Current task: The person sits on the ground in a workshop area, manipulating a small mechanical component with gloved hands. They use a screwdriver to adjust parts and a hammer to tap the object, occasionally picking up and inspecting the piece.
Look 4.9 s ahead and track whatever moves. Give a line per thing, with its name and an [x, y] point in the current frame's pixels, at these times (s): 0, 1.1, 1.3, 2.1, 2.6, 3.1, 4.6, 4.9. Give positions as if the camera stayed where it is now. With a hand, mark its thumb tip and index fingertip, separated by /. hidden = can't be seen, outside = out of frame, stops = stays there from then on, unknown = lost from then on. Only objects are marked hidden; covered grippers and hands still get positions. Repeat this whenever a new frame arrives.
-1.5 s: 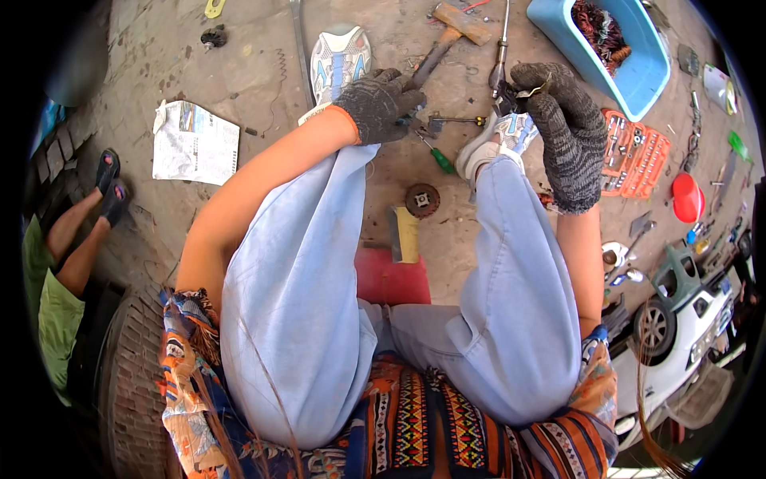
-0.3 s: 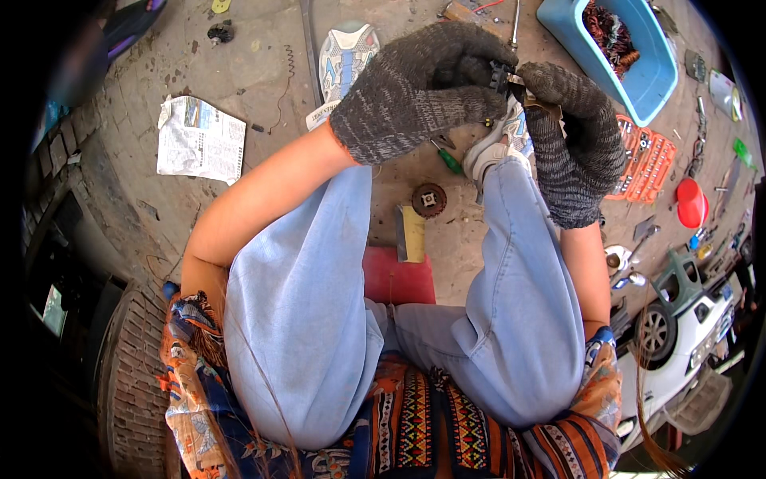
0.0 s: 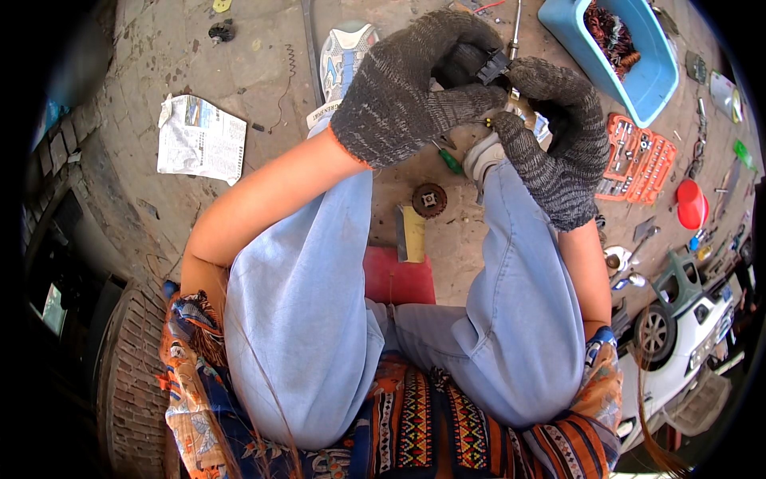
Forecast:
small black plastic component with metal contacts: [493, 68] [398, 31] [374, 26] [447, 68] [464, 73] [456, 59] [383, 28] [434, 55]
left hand: [509, 69]/[501, 38] [419, 42]/[434, 51] [381, 45]/[387, 45] [446, 82]/[449, 90] [429, 91]/[453, 68] [415, 90]/[428, 67] [372, 48]/[382, 46] [384, 74]/[406, 54]
right hand: [505, 114]/[524, 80] [430, 94]/[434, 63] [457, 76]/[461, 55] [463, 66]/[465, 46] [473, 56]/[460, 65] [477, 44]/[452, 58] [421, 109]/[432, 94] [447, 52]/[425, 67]

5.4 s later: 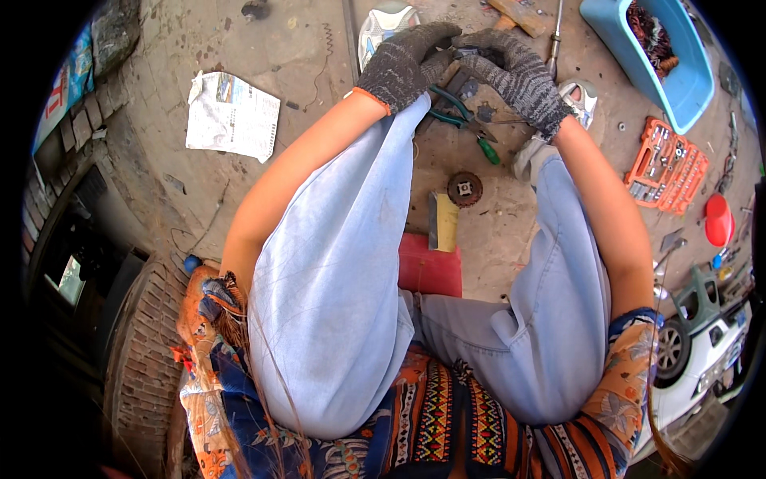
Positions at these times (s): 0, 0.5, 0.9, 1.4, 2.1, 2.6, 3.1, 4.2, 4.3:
small black plastic component with metal contacts: [464, 49] [470, 46] [458, 45] [453, 44] [461, 48] [461, 49] [438, 28] outside outside
left hand: [452, 60]/[455, 29] [447, 57]/[447, 38] [446, 58]/[441, 45] [446, 60]/[445, 39] [448, 70]/[443, 41] [449, 66]/[443, 44] [427, 44]/[424, 32] outside outside
right hand: [467, 65]/[461, 47] [471, 62]/[466, 46] [466, 64]/[465, 47] [467, 63]/[467, 47] [468, 64]/[466, 50] [467, 69]/[465, 54] [469, 63]/[482, 70] [447, 82]/[478, 86] [447, 87]/[475, 90]

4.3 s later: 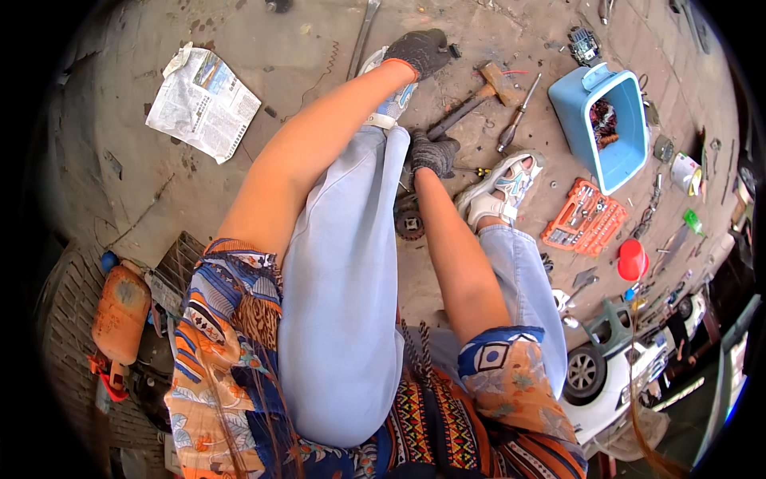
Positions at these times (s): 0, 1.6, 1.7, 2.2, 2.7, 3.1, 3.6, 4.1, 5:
small black plastic component with metal contacts: [454, 50] [372, 18] stops
long-handled rusty hammer: [469, 105] [553, 76] [570, 113] [482, 69] [464, 79] [598, 71] [465, 52] [476, 59] [540, 110]
left hand: [445, 56]/[439, 45] [415, 107]/[418, 92] [418, 108]/[421, 92] [415, 108]/[418, 90] [409, 113]/[414, 97] [412, 114]/[415, 99] [415, 121]/[418, 103] [415, 118]/[418, 101] [418, 101]/[423, 86]
right hand: [418, 134]/[441, 142] [512, 131]/[495, 130] [494, 141]/[490, 140] [479, 115]/[454, 131] [452, 115]/[453, 130] [551, 114]/[529, 115] [468, 112]/[464, 126] [465, 98]/[465, 110] [503, 29]/[518, 16]

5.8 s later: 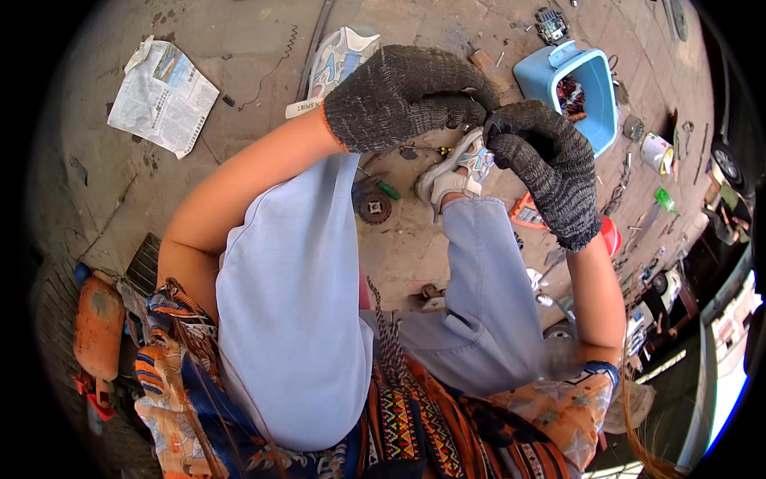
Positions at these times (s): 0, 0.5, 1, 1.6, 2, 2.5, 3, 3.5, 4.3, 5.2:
small black plastic component with metal contacts: [488, 123] [554, 131] [563, 135] [561, 137] [550, 140] [561, 140] [561, 139] [545, 134] hidden [588, 143]
left hand: [463, 115]/[486, 97] [468, 120]/[493, 94] [477, 106]/[485, 93] [474, 108]/[487, 97] [480, 139]/[508, 108] [475, 133]/[502, 104] [472, 132]/[483, 108] [460, 125]/[471, 100] [463, 121]/[486, 88] [493, 108]/[487, 132]
right hand: [500, 143]/[498, 124] [492, 161]/[498, 124] [478, 143]/[502, 122] [488, 137]/[500, 115] [501, 142]/[516, 120] [503, 143]/[510, 118] [502, 129]/[503, 112] [490, 128]/[494, 108] [496, 85]/[499, 79] [502, 99]/[508, 90]

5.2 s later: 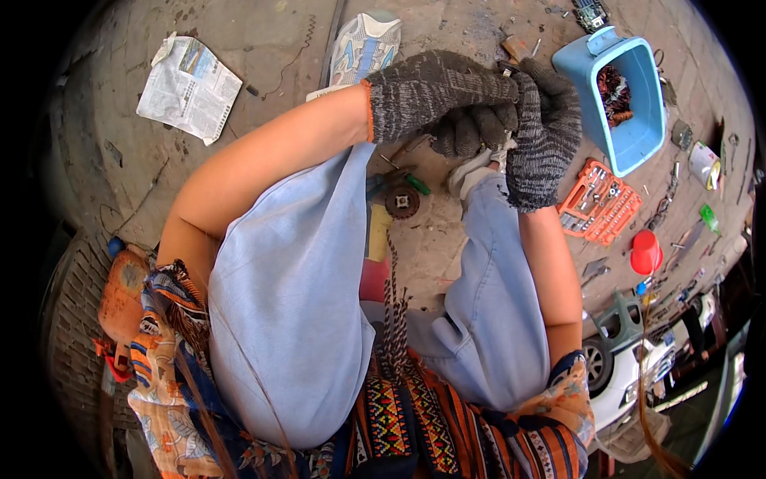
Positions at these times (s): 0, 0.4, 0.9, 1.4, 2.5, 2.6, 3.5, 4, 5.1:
small black plastic component with metal contacts: [507, 72] [508, 75] [503, 73] [500, 68] [498, 69] [498, 71] [505, 80] [501, 83] [506, 120]
left hand: [507, 90]/[505, 119] [510, 106]/[507, 111] [497, 106]/[505, 101] [456, 66]/[487, 62] [467, 33]/[489, 91] [470, 36]/[478, 106] [465, 86]/[484, 68] [461, 77]/[489, 63] [454, 157]/[497, 142]
right hand: [522, 80]/[529, 69] [526, 80]/[524, 75] [522, 79]/[516, 70] [517, 75]/[505, 67] [519, 77]/[501, 66] [522, 78]/[505, 67] [503, 95]/[499, 73] [494, 99]/[505, 72] [516, 122]/[514, 107]

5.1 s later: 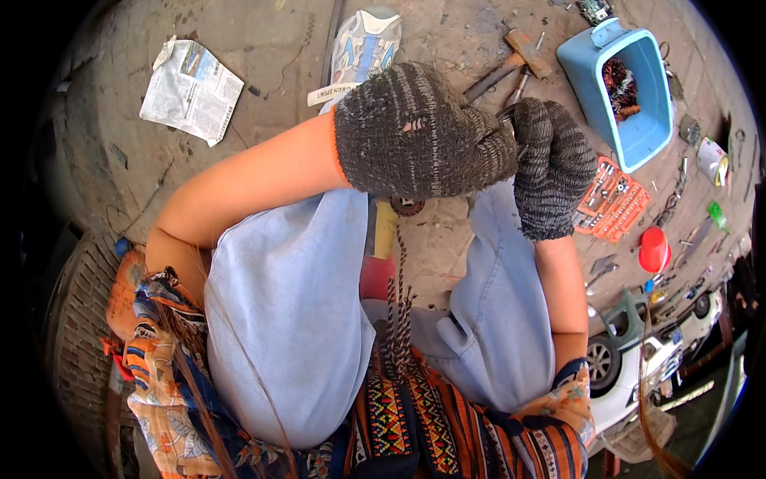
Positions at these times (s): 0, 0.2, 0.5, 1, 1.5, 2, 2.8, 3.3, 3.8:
small black plastic component with metal contacts: [511, 117] [521, 120] [526, 126] [526, 126] [529, 82] [493, 35] [471, 37] [425, 65] [432, 69]
green-handled screwdriver: [421, 179] [421, 179] [421, 179] [421, 179] [421, 179] [421, 179] [463, 159] [481, 151] [476, 111]
left hand: [457, 155]/[501, 140] [462, 155]/[501, 133] [467, 159]/[504, 135] [471, 169]/[513, 144] [523, 113]/[516, 117] [487, 51]/[485, 65] [459, 50]/[472, 53] [426, 72]/[424, 78] [433, 73]/[426, 83]
right hand: [521, 119]/[520, 104] [532, 117]/[532, 107] [538, 117]/[536, 111] [545, 119]/[542, 109] [540, 92]/[534, 79] [505, 91]/[508, 78] [424, 169]/[425, 160] [480, 158]/[483, 136] [469, 112]/[468, 94]

